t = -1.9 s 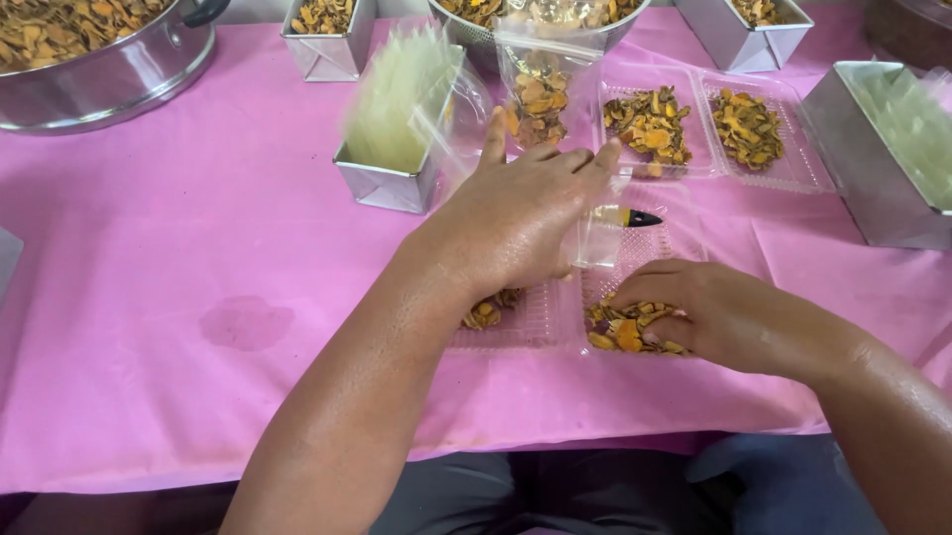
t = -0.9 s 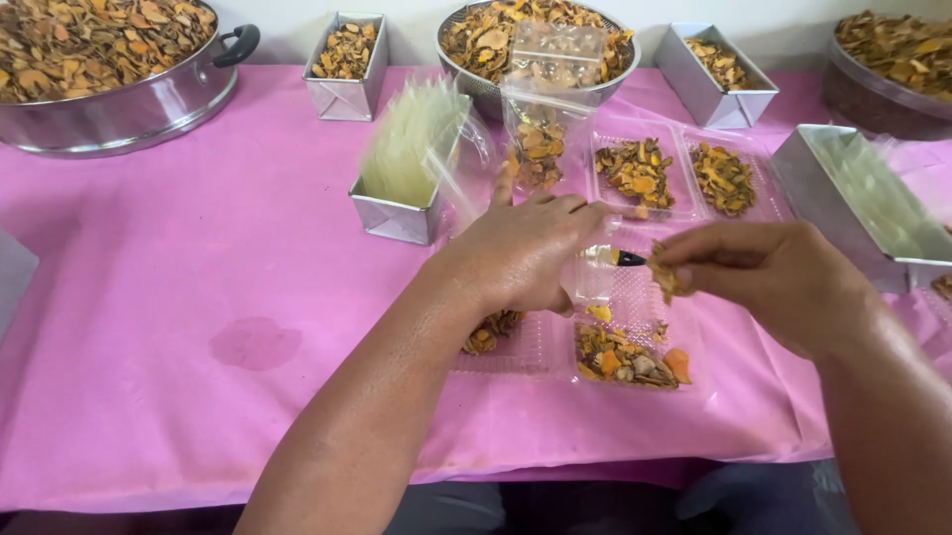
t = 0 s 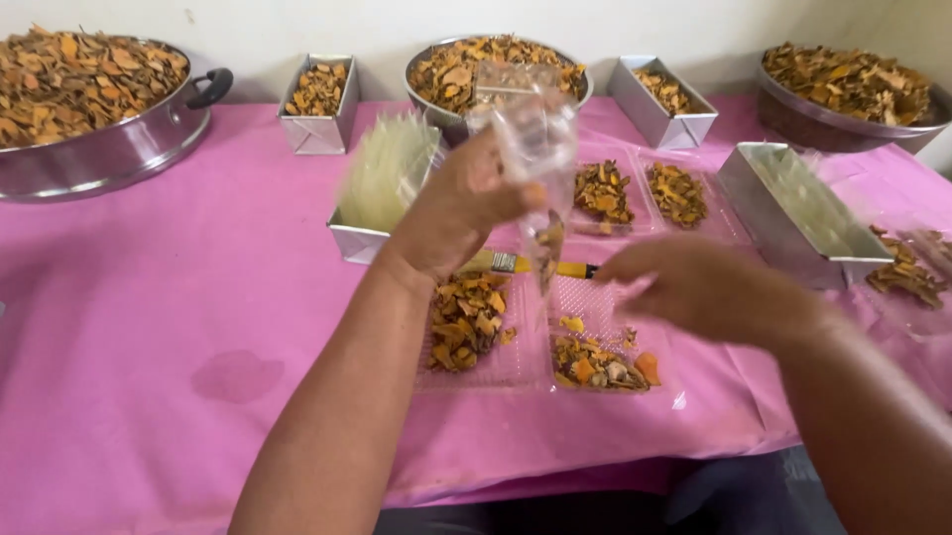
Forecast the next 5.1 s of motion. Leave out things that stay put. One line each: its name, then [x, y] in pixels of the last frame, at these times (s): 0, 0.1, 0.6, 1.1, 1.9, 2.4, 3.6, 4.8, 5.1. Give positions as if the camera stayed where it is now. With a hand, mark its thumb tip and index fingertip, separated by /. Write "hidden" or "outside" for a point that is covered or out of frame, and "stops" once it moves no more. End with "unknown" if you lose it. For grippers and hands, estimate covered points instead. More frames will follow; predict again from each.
clear plastic zip bag: [540, 186] [504, 197] [541, 223] [547, 256] [566, 265] [496, 202] [544, 253] [562, 219] [503, 198]
dried turmeric slices: [547, 245] [524, 256] hidden hidden hidden [499, 239] hidden [556, 262] [504, 231]
left hand: [538, 207]/[551, 104] [450, 177]/[532, 85] [543, 270]/[549, 176] [536, 303]/[560, 205] [588, 315]/[592, 232] [456, 149]/[531, 115] [566, 281]/[562, 202] [571, 228]/[584, 159] [523, 179]/[533, 123]
right hand: [616, 302]/[586, 269] [601, 366]/[559, 327] [583, 381]/[560, 359] [613, 322]/[594, 308] [585, 269]/[581, 235] [637, 267]/[609, 256] [590, 364]/[568, 344] [648, 159]/[640, 148] [636, 336]/[603, 312]

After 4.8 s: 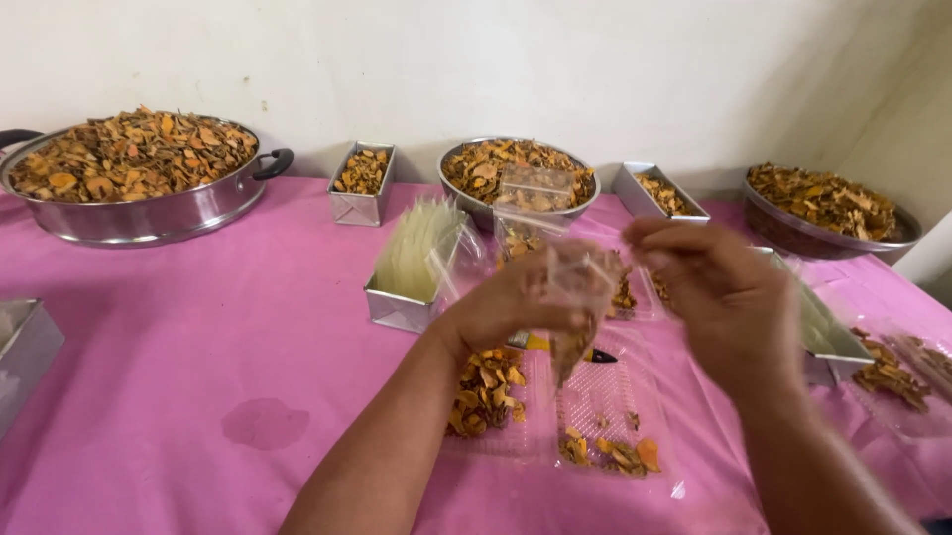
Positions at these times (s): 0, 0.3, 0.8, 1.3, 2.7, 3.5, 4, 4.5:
clear plastic zip bag: [577, 305] [528, 283] [557, 315] [552, 324] [518, 272] [557, 311] [562, 324] [555, 295]
dried turmeric slices: [571, 342] [527, 311] hidden hidden [518, 302] hidden hidden [542, 336]
left hand: [586, 314]/[596, 256] [547, 270]/[555, 224] [563, 360]/[575, 275] [554, 369]/[569, 285] [518, 257]/[534, 212] [567, 358]/[576, 277] [585, 365]/[593, 285] [571, 320]/[584, 240]
right hand: [651, 263]/[644, 253] [640, 418]/[609, 392] [604, 458]/[560, 433] [593, 449]/[573, 442] [613, 437]/[584, 403] [571, 470]/[563, 468] [587, 311]/[576, 295] [610, 422]/[594, 411]

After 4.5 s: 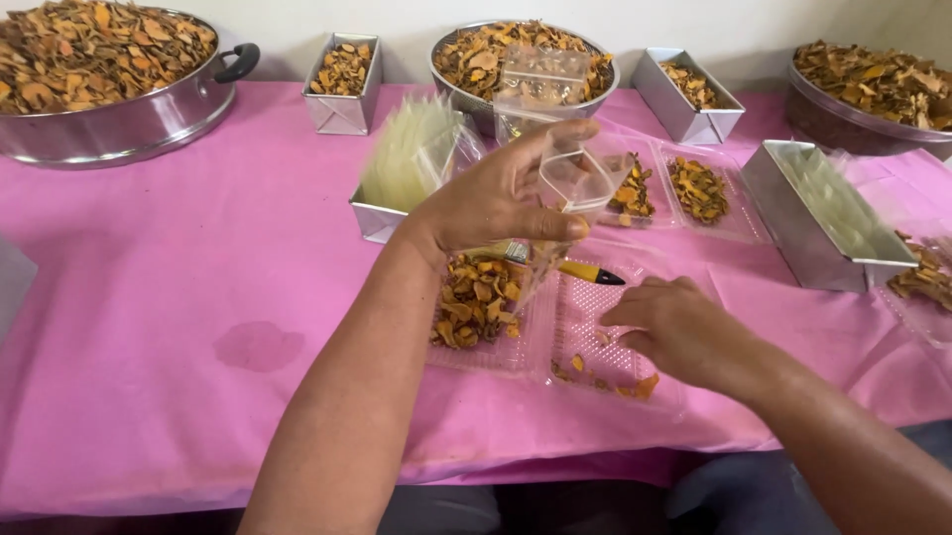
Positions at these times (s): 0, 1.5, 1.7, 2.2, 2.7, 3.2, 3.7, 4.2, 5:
clear plastic zip bag: [562, 202] [558, 217] [560, 217] [557, 223] [550, 234] [548, 241] [542, 192] [572, 225] [565, 295]
dried turmeric slices: [547, 250] [541, 225] [544, 228] [544, 232] [540, 239] [534, 244] [527, 249] [564, 241] [556, 266]
left hand: [581, 229]/[599, 134] [566, 269]/[583, 151] [568, 270]/[585, 152] [566, 277]/[583, 160] [568, 287]/[597, 169] [579, 283]/[605, 172] [605, 223]/[576, 113] [611, 270]/[568, 148] [583, 337]/[559, 208]
right hand: [621, 339]/[603, 329] [674, 380]/[647, 387] [648, 376]/[651, 389] [579, 400]/[570, 394] [618, 285]/[606, 286] [593, 206]/[572, 193] [692, 229]/[677, 221] [594, 384]/[568, 380] [645, 270]/[634, 255]

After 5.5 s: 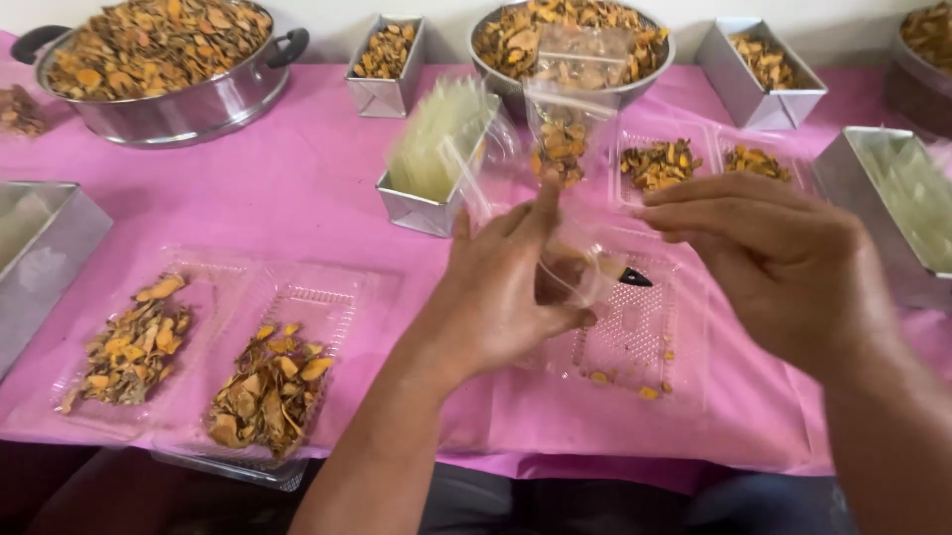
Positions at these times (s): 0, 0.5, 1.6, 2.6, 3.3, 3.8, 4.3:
clear plastic zip bag: [565, 276] [557, 284] [578, 307] [538, 274] [563, 313] [553, 268] [602, 280]
dried turmeric slices: [559, 279] [546, 289] hidden [534, 277] [554, 315] [568, 302] [595, 290]
left hand: [603, 333]/[558, 175] [562, 336]/[546, 184] [568, 357]/[577, 215] [570, 342]/[522, 177] [576, 373]/[558, 216] [597, 277]/[505, 171] [561, 259]/[557, 226]
right hand: [671, 243]/[649, 235] [653, 391]/[579, 375] [599, 382]/[588, 401] [661, 337]/[662, 338] [676, 302]/[668, 304] [576, 360]/[601, 216] [642, 275]/[594, 264]

